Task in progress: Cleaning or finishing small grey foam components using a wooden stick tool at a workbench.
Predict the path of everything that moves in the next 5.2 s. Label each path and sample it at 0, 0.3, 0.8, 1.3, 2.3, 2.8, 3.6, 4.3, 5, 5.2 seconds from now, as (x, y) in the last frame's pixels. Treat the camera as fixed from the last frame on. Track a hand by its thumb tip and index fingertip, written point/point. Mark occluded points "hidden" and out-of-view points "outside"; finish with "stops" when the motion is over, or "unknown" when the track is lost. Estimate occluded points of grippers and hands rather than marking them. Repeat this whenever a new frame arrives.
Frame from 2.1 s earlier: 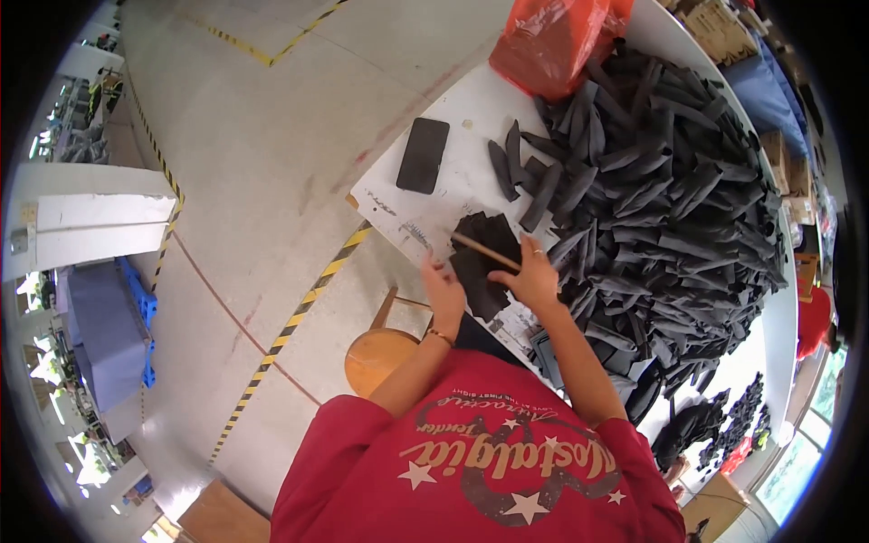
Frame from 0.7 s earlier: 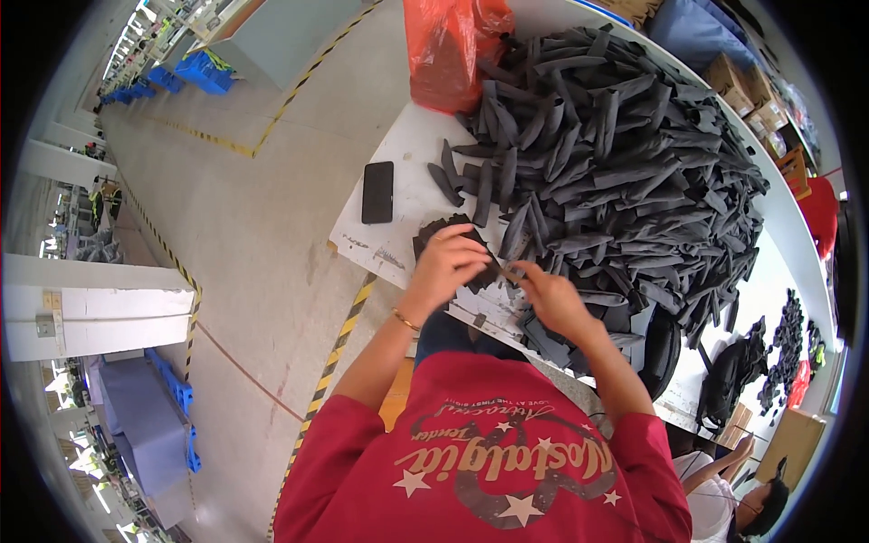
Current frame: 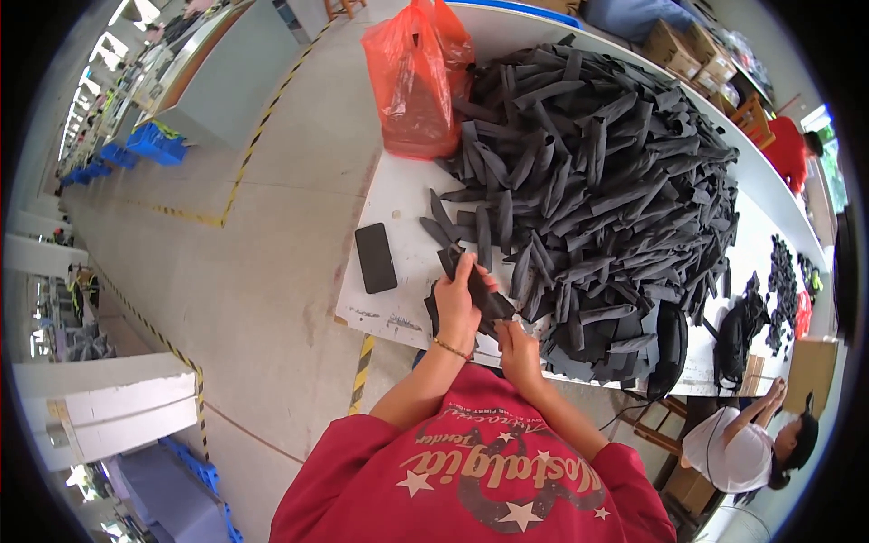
wooden stick tool: (486, 297) (498, 346) (488, 337) (486, 272) (524, 228) (515, 154) (542, 313) (517, 324) (492, 336) (514, 337)
grey fabric sleeve: (475, 284) (473, 284) (459, 266) (469, 273) (520, 294) (532, 225) hidden hidden hidden hidden
grey fabric sleeve: hidden hidden hidden hidden hidden hidden (492, 290) (523, 296) (458, 295) (399, 234)
left hand: (465, 254)/(473, 260) (473, 254)/(481, 264) (431, 237)/(440, 252) (445, 242)/(459, 256) (523, 302)/(527, 298) (486, 301)/(485, 297) (499, 286)/(496, 284) (529, 297)/(525, 283) (436, 247)/(446, 253) (388, 218)/(408, 220)
right hand: (502, 330)/(503, 332) (514, 381)/(517, 380) (515, 390)/(512, 389) (500, 317)/(511, 307) (531, 286)/(532, 296) (531, 199)/(534, 200) (572, 340)/(573, 332) (534, 319)/(534, 307) (514, 368)/(516, 371) (537, 379)/(538, 381)

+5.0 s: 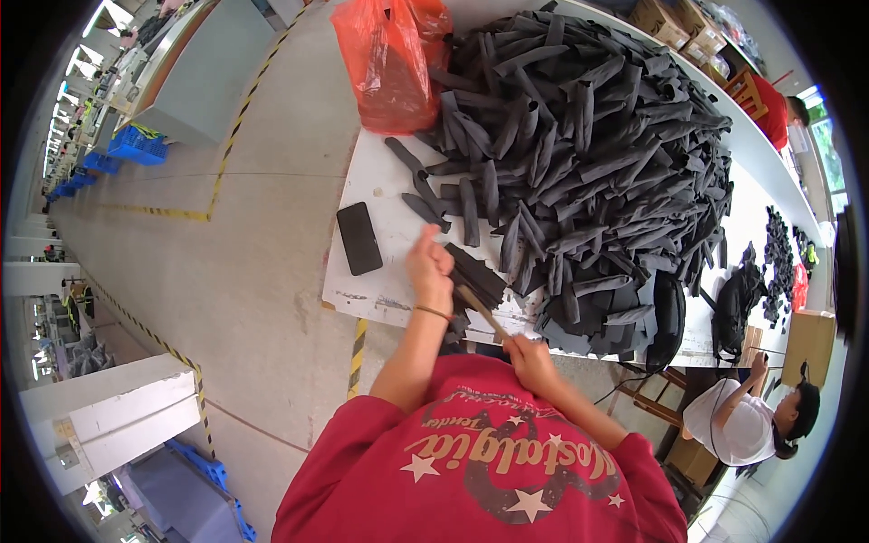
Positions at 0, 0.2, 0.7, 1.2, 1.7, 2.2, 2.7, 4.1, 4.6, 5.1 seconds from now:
wooden stick tool: (485, 314) (508, 315) (490, 361) (454, 297) (536, 115) (550, 274) (529, 301) (498, 299) (503, 323) (494, 214)
grey fabric sleeve: (448, 273) (384, 213) (461, 231) (431, 245) (487, 192) (492, 154) stops
grey fabric sleeve: hidden hidden hidden hidden hidden hidden (483, 269) (481, 272) (451, 268) (492, 266)
left hand: (423, 224)/(434, 229) (371, 197)/(392, 198) (453, 192)/(463, 202) (417, 210)/(422, 225) (473, 262)/(469, 282) (473, 286)/(474, 283) (480, 263)/(478, 260) (462, 234)/(485, 242) (418, 224)/(433, 235) (501, 275)/(497, 266)
right hand: (509, 346)/(512, 349) (533, 357)/(535, 360) (541, 369)/(542, 369) (483, 324)/(492, 312) (507, 171)/(511, 169) (566, 310)/(569, 298) (562, 329)/(562, 319) (507, 323)/(507, 326) (529, 362)/(536, 359) (500, 265)/(510, 273)

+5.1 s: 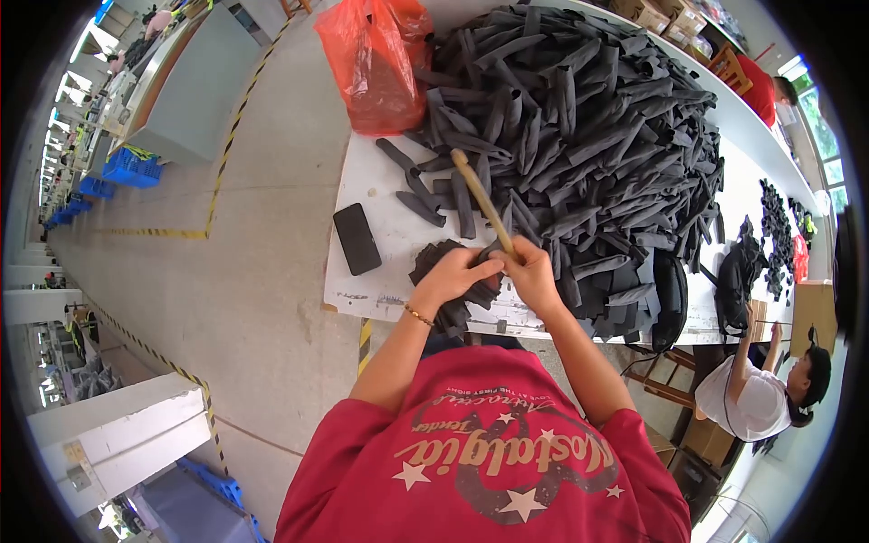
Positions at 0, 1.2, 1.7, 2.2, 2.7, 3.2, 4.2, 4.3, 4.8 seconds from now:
wooden stick tool: (483, 202) (493, 165) (502, 173) (550, 271) (531, 288) (523, 299) (504, 325) (515, 301) (503, 200)
grey fabric sleeve: (486, 254) (472, 238) (491, 240) (480, 243) stops
grey fabric sleeve: hidden hidden hidden hidden (480, 261) (516, 262) (438, 252) (451, 253) (496, 248)
left hand: (496, 261)/(492, 254) (459, 224)/(469, 234) (488, 252)/(488, 228) (482, 282)/(484, 280) (481, 262)/(481, 257) (518, 257)/(514, 236) (415, 212)/(426, 219) (424, 214)/(434, 221) (503, 251)/(504, 264)
right hand: (494, 252)/(505, 260) (479, 221)/(486, 201) (519, 213)/(520, 212) (567, 307)/(566, 305) (566, 312)/(567, 306) (530, 286)/(526, 283) (539, 354)/(544, 354) (541, 339)/(552, 336) (511, 241)/(513, 248)

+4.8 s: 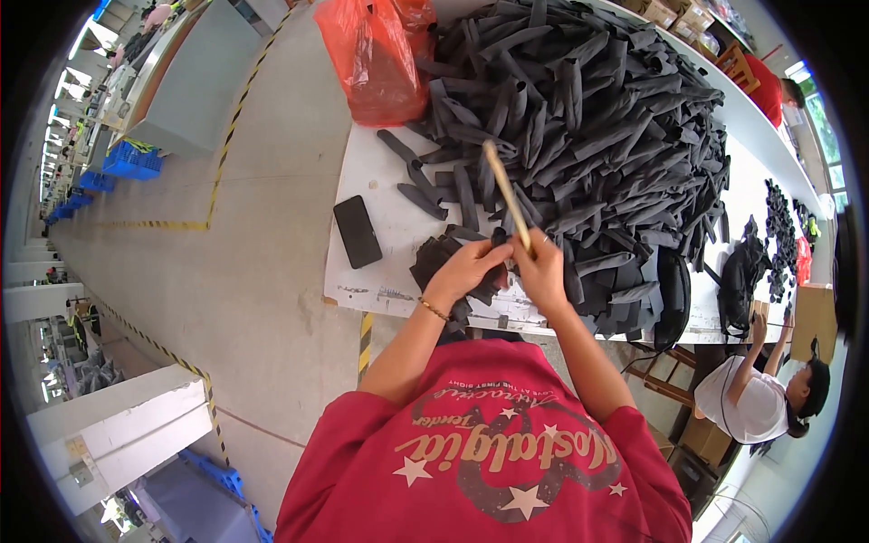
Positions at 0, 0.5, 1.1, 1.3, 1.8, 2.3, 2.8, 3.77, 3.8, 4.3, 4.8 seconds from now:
wooden stick tool: (508, 194) (508, 88) (538, 294) (536, 291) (474, 264) (487, 291) (565, 228) (577, 234) (576, 239) (503, 222) (615, 98)
grey fabric sleeve: (500, 243) (504, 162) hidden hidden hidden hidden hidden hidden hidden hidden hidden
grey fabric sleeve: hidden hidden (486, 260) (487, 261) (472, 260) (459, 259) (429, 232) (516, 267) (513, 264) (519, 267) (540, 189)
left hand: (506, 247)/(507, 259) (482, 284)/(481, 284) (483, 258)/(480, 256) (485, 257)/(482, 255) (463, 236)/(468, 231) (436, 214)/(445, 218) (407, 210)/(422, 211) (525, 259)/(522, 247) (522, 255)/(517, 246) (533, 285)/(534, 257) (486, 293)/(488, 304)
right hand: (516, 236)/(517, 243) (509, 137)/(517, 139) (576, 322)/(576, 314) (571, 317)/(570, 308) (501, 294)/(499, 281) (506, 316)/(507, 317) (570, 278)/(572, 283) (548, 278)/(549, 276) (544, 281)/(546, 278) (530, 264)/(531, 263) (588, 161)/(583, 171)

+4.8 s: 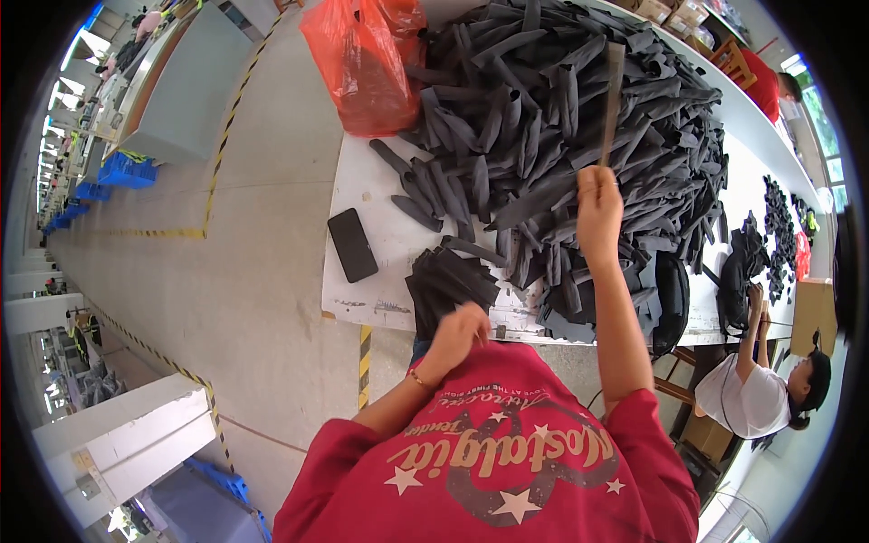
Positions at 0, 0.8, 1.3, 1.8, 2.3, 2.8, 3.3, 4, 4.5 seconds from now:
wooden stick tool: (612, 106) (476, 172) (542, 154) (522, 116) (534, 277) (519, 289) (464, 248) (486, 286) (513, 282)
grey fabric sleeve: (535, 201) (485, 265) (483, 256) (473, 203) hidden hidden hidden hidden hidden
grey fabric sleeve: hidden hidden hidden hidden (479, 273) (489, 274) (469, 258) (466, 260) (455, 248)
left hand: (481, 306)/(484, 316) (468, 255)/(488, 270) (460, 267)/(477, 287) (440, 255)/(449, 269) (477, 279)/(475, 277) (488, 272)/(486, 269) (456, 244)/(469, 241) (454, 217)/(458, 230) (418, 213)/(436, 224)
right hand: (584, 172)/(579, 182) (499, 222)/(500, 222) (502, 216)/(498, 224) (498, 182)/(500, 178) (565, 306)/(566, 297) (547, 309)/(545, 297) (494, 290)/(495, 274) (508, 317)/(508, 315) (529, 325)/(537, 311)

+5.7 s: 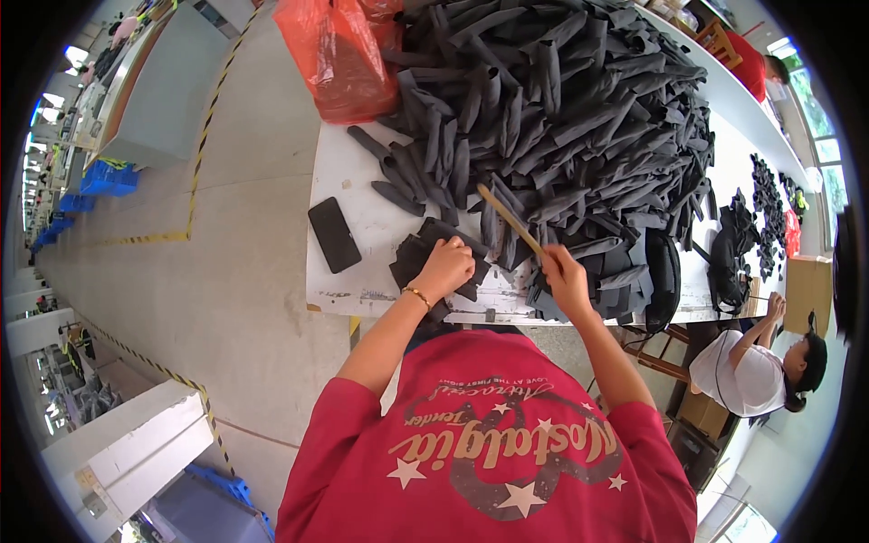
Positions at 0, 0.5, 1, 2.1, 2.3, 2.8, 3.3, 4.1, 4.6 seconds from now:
wooden stick tool: (512, 221) (528, 288) (522, 275) (455, 235) (472, 261) (485, 293) (482, 358) (519, 86) (543, 197)
grey fabric sleeve: hidden (470, 262) (474, 257) (460, 245) (452, 240) (425, 238) (398, 235) (496, 214) hidden
left hand: (468, 275)/(467, 271) (468, 265)/(467, 263) (477, 257)/(476, 251) (449, 225)/(456, 222) (439, 214)/(446, 218) (391, 204)/(414, 211) (364, 200)/(374, 206) (483, 258)/(483, 255) (467, 271)/(467, 270)
right hand: (546, 258)/(545, 253) (572, 312)/(571, 306) (563, 296)/(561, 290) (489, 276)/(491, 271) (494, 287)/(496, 283) (525, 329)/(526, 327) (535, 358)/(538, 352) (508, 162)/(508, 167) (559, 242)/(562, 232)

